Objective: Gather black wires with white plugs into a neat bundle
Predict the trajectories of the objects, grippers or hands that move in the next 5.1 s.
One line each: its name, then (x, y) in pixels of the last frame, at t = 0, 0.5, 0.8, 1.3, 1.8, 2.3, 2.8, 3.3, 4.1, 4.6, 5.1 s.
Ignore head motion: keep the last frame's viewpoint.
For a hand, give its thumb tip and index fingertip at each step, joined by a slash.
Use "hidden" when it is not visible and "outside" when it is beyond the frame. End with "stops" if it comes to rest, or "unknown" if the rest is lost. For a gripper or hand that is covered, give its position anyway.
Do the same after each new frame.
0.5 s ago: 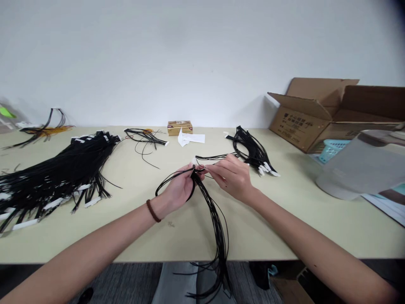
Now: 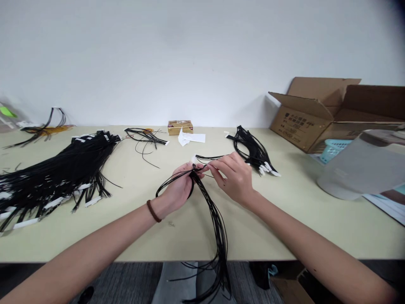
black wire bundle with white plugs: (199, 182) (202, 185) (202, 185) (203, 187) (204, 188) (204, 188) (202, 186) (201, 186) (198, 182) stops
left hand: (195, 164)/(200, 167) (199, 167)/(203, 170) (200, 167)/(205, 171) (203, 170)/(208, 172) (205, 172)/(210, 176) (207, 176)/(210, 176) (198, 169)/(201, 170) (198, 169)/(200, 170) (196, 166)/(197, 167) stops
right hand: (211, 167)/(210, 168) (210, 166)/(211, 169) (211, 166)/(211, 171) (208, 169)/(205, 170) (212, 166)/(215, 170) (210, 168)/(215, 171) (205, 179)/(200, 181) (205, 177)/(196, 179) (216, 163)/(214, 166) (209, 169)/(210, 173) (209, 171)/(209, 175)

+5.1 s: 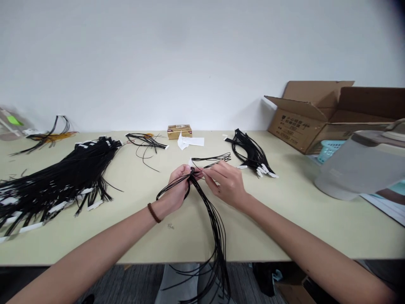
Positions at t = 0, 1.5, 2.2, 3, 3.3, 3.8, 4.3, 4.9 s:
left hand: (193, 167)/(198, 171) (197, 170)/(202, 176) (201, 173)/(204, 180) (198, 175)/(202, 176) (197, 173)/(200, 175) (196, 169)/(197, 170) (197, 169)/(197, 171) (193, 167)/(195, 168)
right hand: (207, 174)/(207, 178) (206, 171)/(209, 175) (208, 172)/(208, 180) (229, 155)/(223, 157) (223, 158)/(218, 152) (203, 181)/(197, 181) (202, 179)/(197, 180) (209, 170)/(200, 171)

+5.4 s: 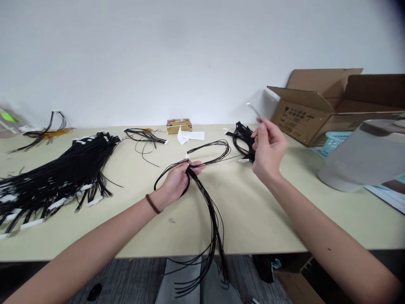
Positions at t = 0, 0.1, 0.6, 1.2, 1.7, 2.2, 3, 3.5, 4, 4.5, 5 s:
left hand: (191, 164)/(193, 165) (193, 165)/(195, 165) (197, 167)/(201, 167) (198, 165)/(202, 169) (198, 165)/(204, 169) (199, 165)/(204, 172) (202, 169)/(208, 173) (196, 168)/(199, 168) unknown
right hand: (262, 127)/(253, 124) (231, 146)/(227, 145) (213, 164)/(210, 165) (216, 160)/(212, 162) (208, 165)/(211, 168) (208, 165)/(211, 170) (208, 168)/(206, 172) (202, 179)/(197, 180) (208, 167)/(199, 168) (246, 134)/(240, 132) (210, 165)/(212, 169)

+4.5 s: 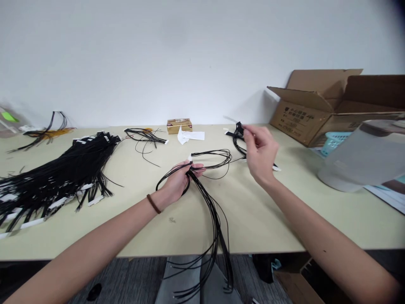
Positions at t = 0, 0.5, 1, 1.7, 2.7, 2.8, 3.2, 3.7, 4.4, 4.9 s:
left hand: (194, 165)/(195, 166) (195, 162)/(198, 165) (195, 160)/(198, 164) (193, 160)/(199, 165) (198, 164)/(199, 173) (199, 165)/(200, 174) (200, 166)/(204, 173) (199, 166)/(201, 168) stops
right hand: (247, 133)/(241, 131) (211, 164)/(212, 169) (209, 167)/(212, 173) (210, 166)/(211, 169) (206, 169)/(207, 172) (207, 169)/(206, 174) (207, 168)/(205, 172) (230, 147)/(228, 141) (207, 176)/(200, 178) (206, 173)/(202, 176)

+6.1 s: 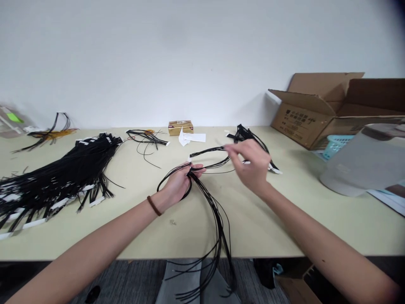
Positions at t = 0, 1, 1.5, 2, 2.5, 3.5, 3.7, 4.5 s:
left hand: (192, 166)/(195, 166) (199, 165)/(205, 168) (198, 164)/(204, 168) (200, 166)/(207, 170) (203, 167)/(207, 174) stops
right hand: (230, 150)/(226, 150) (213, 165)/(211, 168) (211, 166)/(209, 169) (211, 167)/(210, 171) (209, 168)/(212, 172) (209, 168)/(208, 173) (210, 169)/(208, 174) (203, 181)/(197, 181)

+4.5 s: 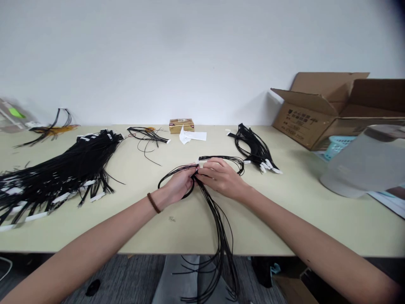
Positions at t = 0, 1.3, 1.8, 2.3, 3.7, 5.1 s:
right hand: (202, 179)/(197, 179) (211, 168)/(211, 172) (213, 168)/(214, 171) (213, 167)/(215, 173) stops

